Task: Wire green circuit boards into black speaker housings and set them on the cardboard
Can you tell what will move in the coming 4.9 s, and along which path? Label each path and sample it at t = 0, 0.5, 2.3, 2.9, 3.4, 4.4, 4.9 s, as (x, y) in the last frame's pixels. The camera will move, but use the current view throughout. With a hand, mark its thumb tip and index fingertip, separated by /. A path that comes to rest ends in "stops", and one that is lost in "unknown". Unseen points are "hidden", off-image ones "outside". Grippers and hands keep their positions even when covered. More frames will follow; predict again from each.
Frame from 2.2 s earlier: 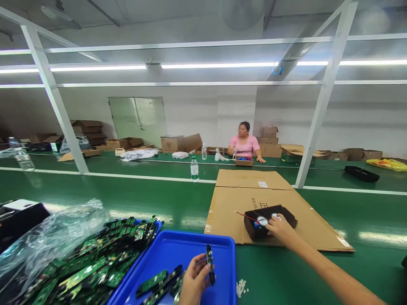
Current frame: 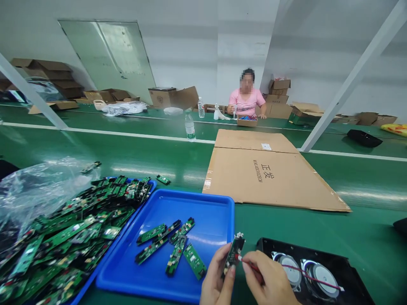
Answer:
black speaker housing: (312, 275) (312, 275) (298, 268) (295, 268) (306, 269) stops
green circuit board: (233, 255) (233, 253) hidden (284, 260) (284, 259) (292, 268) (287, 266)
left hand: (233, 265)/(229, 247) (229, 252)/(231, 242) unknown
right hand: (246, 265)/(242, 267) (262, 260)/(264, 268) (334, 277)/(342, 285) (341, 273)/(337, 283) (303, 267)/(305, 273) (316, 272)/(312, 282) (308, 269)/(297, 256)

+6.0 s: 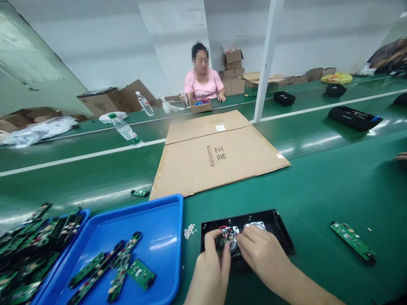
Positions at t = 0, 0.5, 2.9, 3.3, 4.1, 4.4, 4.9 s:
green circuit board: hidden hidden (158, 202) (211, 243) (214, 243) (218, 244) (218, 249)
left hand: (225, 241)/(221, 233) (226, 246)/(232, 242) (151, 203)/(156, 205) (205, 244)/(206, 249) (208, 237)/(206, 239) (206, 229)/(209, 251) (213, 239)/(211, 260)
right hand: (241, 238)/(241, 249) (243, 238)/(242, 251) (252, 227)/(243, 209) (209, 259)/(207, 250) (226, 246)/(220, 240) (224, 243)/(232, 253) (226, 238)/(231, 241)

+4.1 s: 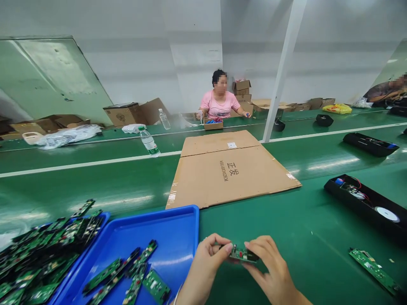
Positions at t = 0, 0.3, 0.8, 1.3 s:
green circuit board: (239, 253) (242, 255) (242, 260) (245, 268)
left hand: (235, 245)/(229, 249) (231, 238)/(233, 262) (239, 248)/(235, 271) (239, 278)/(230, 300)
right hand: (250, 258)/(245, 250) (248, 254)/(255, 267) (249, 249)/(252, 255) (255, 256)/(251, 261)

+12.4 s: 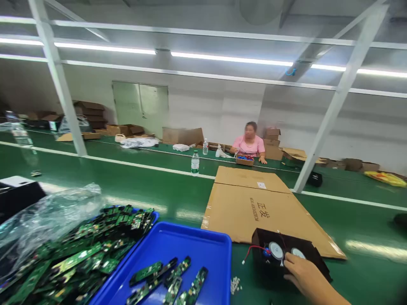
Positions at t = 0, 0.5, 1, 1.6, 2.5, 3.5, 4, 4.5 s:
green circuit board: hidden (247, 281) (231, 272) (240, 289) outside outside outside (299, 294)

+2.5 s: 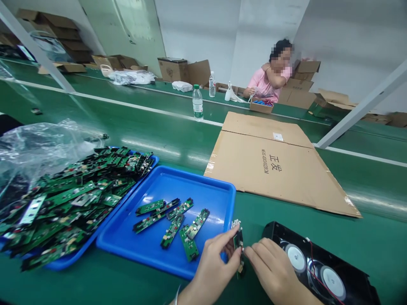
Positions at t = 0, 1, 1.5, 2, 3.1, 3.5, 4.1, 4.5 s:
black speaker housing: (316, 269) (317, 270) (325, 271) (334, 272) stops
green circuit board: (238, 248) (267, 268) (314, 266) (304, 253) (296, 256) (300, 258) (290, 248) (289, 249)
left hand: (239, 247)/(241, 226) (273, 265)/(260, 251) (328, 269)/(304, 251) (315, 249)/(288, 239) (295, 259)/(301, 253) (299, 262)/(307, 263) (290, 251)/(291, 245) (292, 253)/(288, 242)
right hand: (253, 257)/(244, 253) (352, 270)/(336, 265) unknown

